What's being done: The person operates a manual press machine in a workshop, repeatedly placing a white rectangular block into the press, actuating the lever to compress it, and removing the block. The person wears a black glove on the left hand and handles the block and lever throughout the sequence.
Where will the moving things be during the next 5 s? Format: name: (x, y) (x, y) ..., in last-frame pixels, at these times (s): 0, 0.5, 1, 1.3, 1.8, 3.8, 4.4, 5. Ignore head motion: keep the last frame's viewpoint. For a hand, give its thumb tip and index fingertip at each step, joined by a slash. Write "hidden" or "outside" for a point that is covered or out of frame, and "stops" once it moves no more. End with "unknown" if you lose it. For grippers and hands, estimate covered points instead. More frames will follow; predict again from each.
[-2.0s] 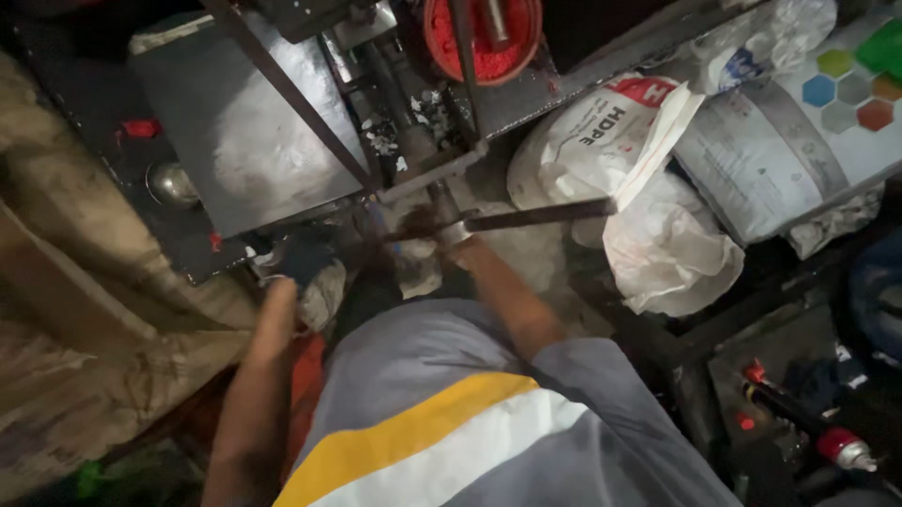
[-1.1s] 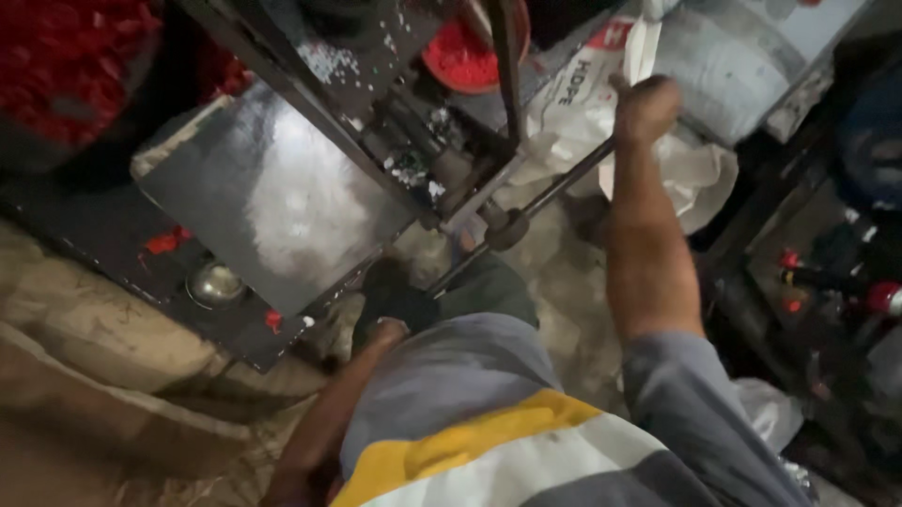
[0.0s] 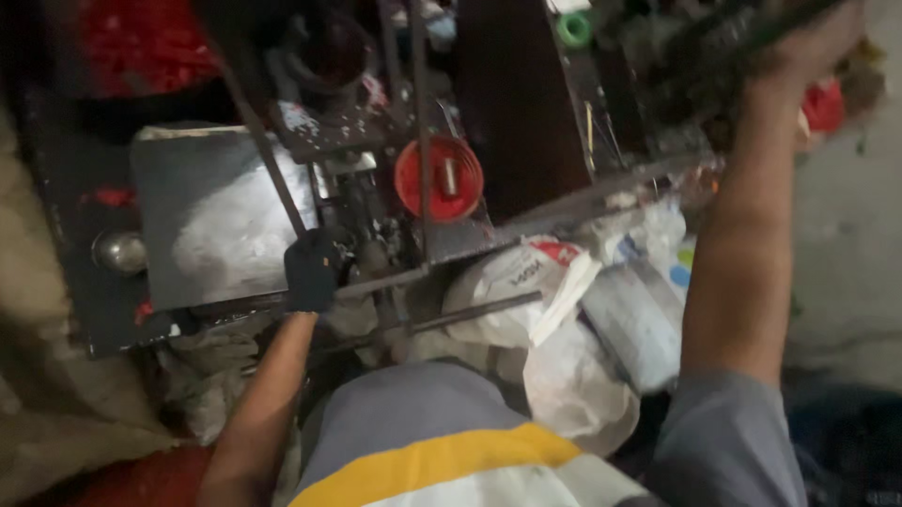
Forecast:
metal T-bar clamp handle: (392, 335) (392, 335) (392, 335) (392, 335) (392, 335) (398, 332) (435, 324) (425, 339)
long dark green press lever: (768, 39) (761, 30) (758, 52) (755, 61) (751, 61) hidden hidden hidden
left hand: (327, 233)/(338, 238) (329, 244)/(342, 247) (328, 245)/(339, 242) (327, 245)/(335, 242) (331, 247)/(341, 245) (305, 363)/(291, 328) (331, 345)/(326, 344) (207, 280)/(164, 256)
right hand: outside outside (761, 9)/(767, 21) (760, 13)/(767, 24) (753, 20)/(760, 30) (722, 168)/(744, 155) (594, 266)/(573, 286) (261, 364)/(277, 363)

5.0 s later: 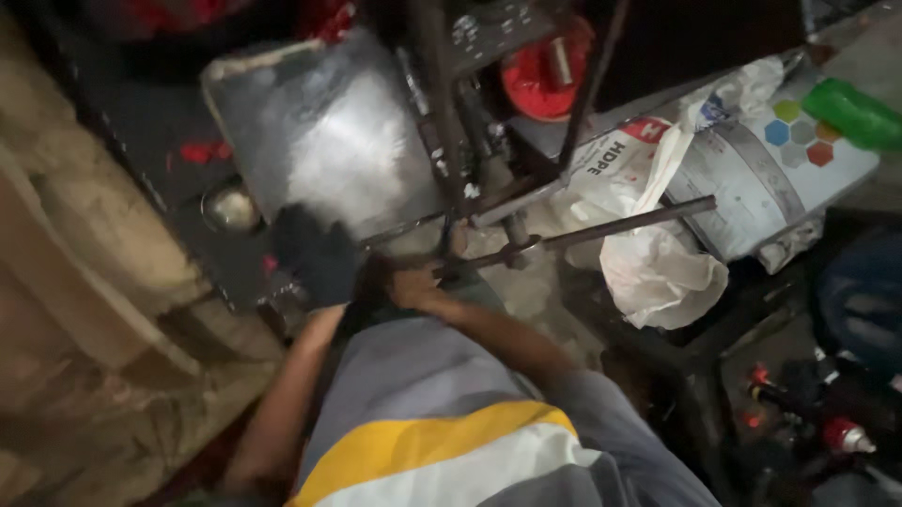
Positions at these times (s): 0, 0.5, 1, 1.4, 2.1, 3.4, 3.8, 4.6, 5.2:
steel mold half with guide pins: hidden hidden hidden hidden (369, 157) (292, 155) (311, 146) (326, 161) (294, 141)
steel mold half with cavity: hidden hidden hidden hidden (339, 133) (317, 176) (331, 168) (346, 176) (325, 169)
left hand: (341, 224)/(300, 207) (347, 223)/(286, 213) (412, 167)/(365, 133) (425, 116)/(396, 77) (381, 184)/(312, 133) (268, 172)/(280, 165) (317, 160)/(308, 166) (338, 175)/(290, 139) (278, 122)/(270, 123)
right hand: (384, 292)/(396, 289) (455, 198)/(451, 195) (488, 73)/(482, 70) (486, 74)/(483, 69) (462, 72)/(469, 68) (312, 200)/(317, 126) (327, 199)/(328, 132) (337, 195)/(351, 133) (329, 197)/(338, 134)

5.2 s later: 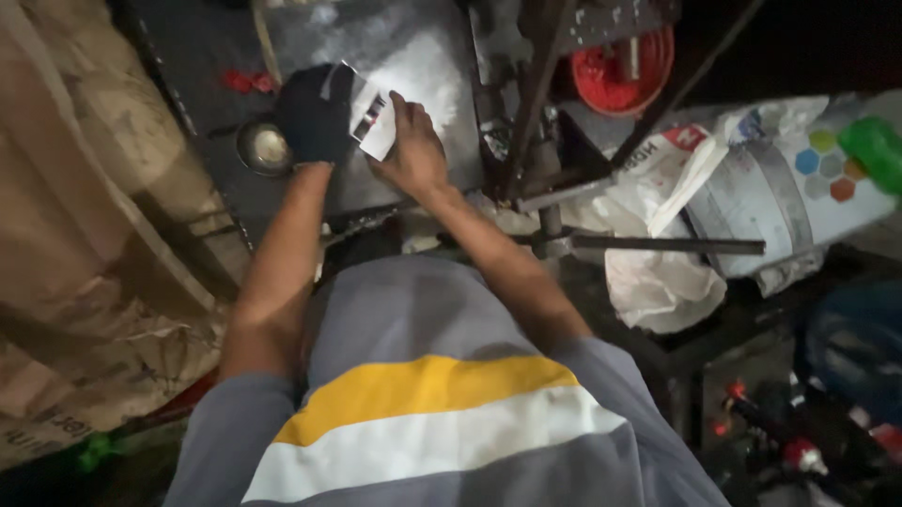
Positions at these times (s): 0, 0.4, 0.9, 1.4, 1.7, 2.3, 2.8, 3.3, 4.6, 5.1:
steel mold half with guide pins: (355, 96) (353, 121) (353, 121) (353, 121) (353, 121) (353, 121) (358, 105) (368, 109) (422, 174) (434, 112)
steel mold half with cavity: (379, 132) (435, 171) (416, 169) (416, 172) (411, 166) (401, 171) (418, 160) (409, 154) (409, 149) (414, 87)
left hand: (346, 72)/(335, 70) (308, 108)/(303, 93) (428, 205)/(391, 168) (426, 197)/(391, 166) (398, 197)/(378, 172) (326, 158)/(311, 145) (347, 93)/(338, 67) (356, 93)/(353, 64) (427, 193)/(388, 123) (443, 145)/(390, 77)
right hand: (377, 162)/(402, 97) (423, 198)/(465, 140) (434, 179)/(446, 155) (422, 176)/(427, 164) (430, 170)/(432, 162) (397, 161)/(407, 125) (412, 189)/(444, 131) (396, 177)/(431, 117) (561, 171)/(567, 159) (557, 168)/(561, 161)

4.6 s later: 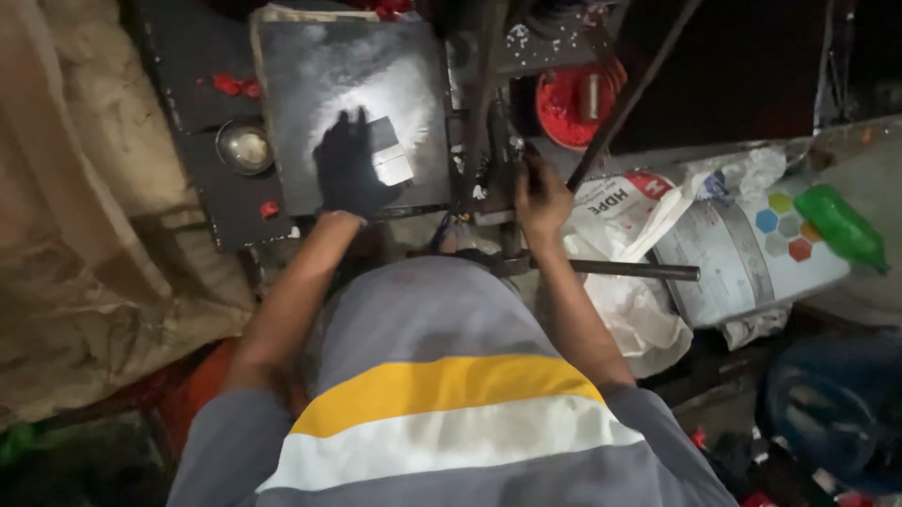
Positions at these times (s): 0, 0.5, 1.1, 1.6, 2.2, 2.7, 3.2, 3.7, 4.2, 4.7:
metal T-bar clamp handle: (514, 263) (514, 263) (514, 263) (514, 263) (508, 261) (501, 263) (499, 281) (522, 252) (530, 265) (530, 265)
steel mold half with guide pins: (392, 165) (407, 108) (448, 67) (473, 59) (515, 81) stops
steel mold half with cavity: (379, 137) (389, 81) (439, 36) hidden hidden hidden hidden hidden hidden hidden
left hand: (395, 182)/(359, 108) (415, 139)/(366, 69) (452, 81)/(412, 24) (480, 71)/(460, 32) (352, 174)/(356, 168) (429, 263)/(418, 257) (450, 274)/(442, 267) (413, 280)/(411, 247) (479, 170)/(474, 158) (488, 153)/(491, 170)
right hand: (525, 167)/(530, 156) (521, 166)/(526, 159) (520, 163)/(525, 160) (520, 160)/(525, 155) (561, 256)/(572, 243) (538, 234)/(513, 240) (744, 242)/(718, 259) (664, 200)/(674, 219) (720, 173)/(730, 171) outside

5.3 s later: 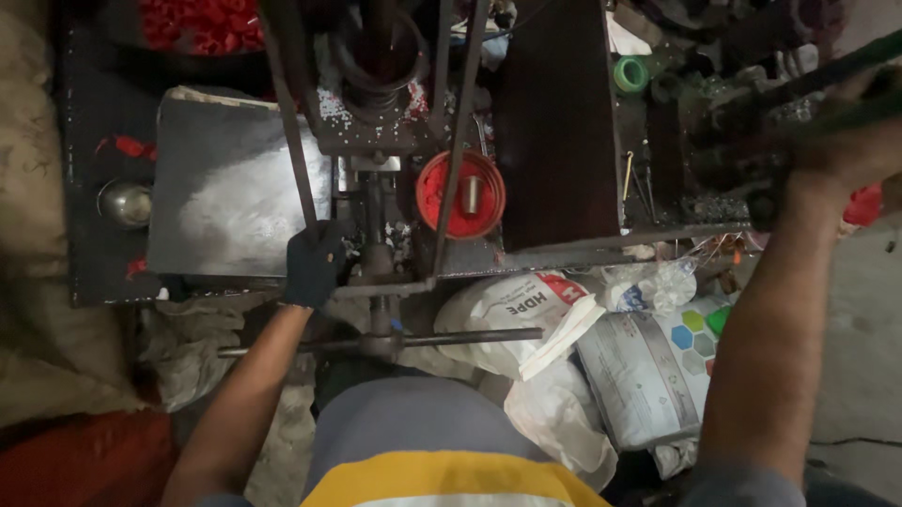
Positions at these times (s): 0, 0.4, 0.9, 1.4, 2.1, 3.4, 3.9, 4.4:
small steel scoop cup: (471, 194) (471, 194) (471, 194) (471, 194) (471, 194) (471, 194) (471, 194) (479, 177)
long dark green press lever: (832, 124) (813, 128) (802, 137) (783, 139) (805, 128) (822, 104) stops
right hand: (832, 78)/(838, 90) (820, 95)/(827, 104) (814, 102)/(822, 108) (811, 104)/(819, 108) (818, 96)/(827, 97) (871, 180)/(859, 185) unknown

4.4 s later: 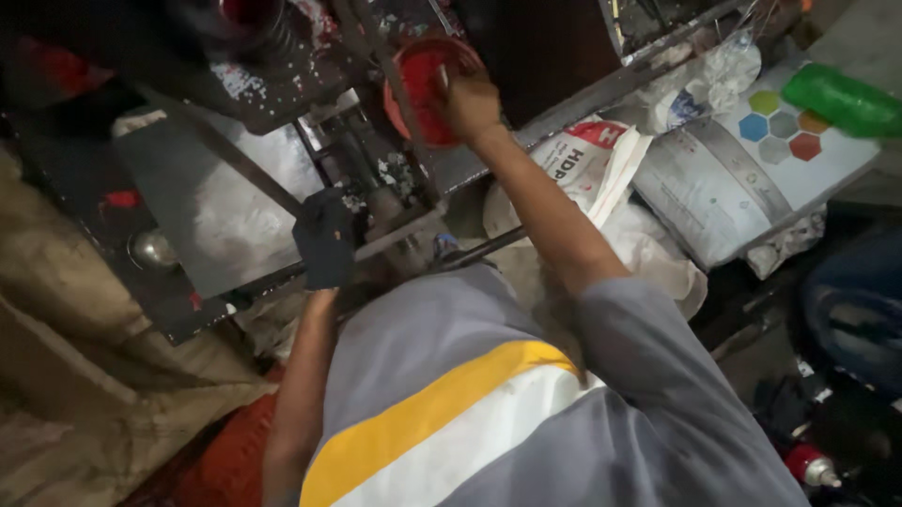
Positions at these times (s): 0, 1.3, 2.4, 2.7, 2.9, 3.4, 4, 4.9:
small steel scoop cup: (445, 80) (439, 94) outside outside outside outside (409, 76) (376, 120)
right hand: (430, 93)/(443, 65) (446, 107)/(432, 76) outside outside outside (392, 0)/outside (411, 60)/(401, 21) (309, 37)/(309, 9)

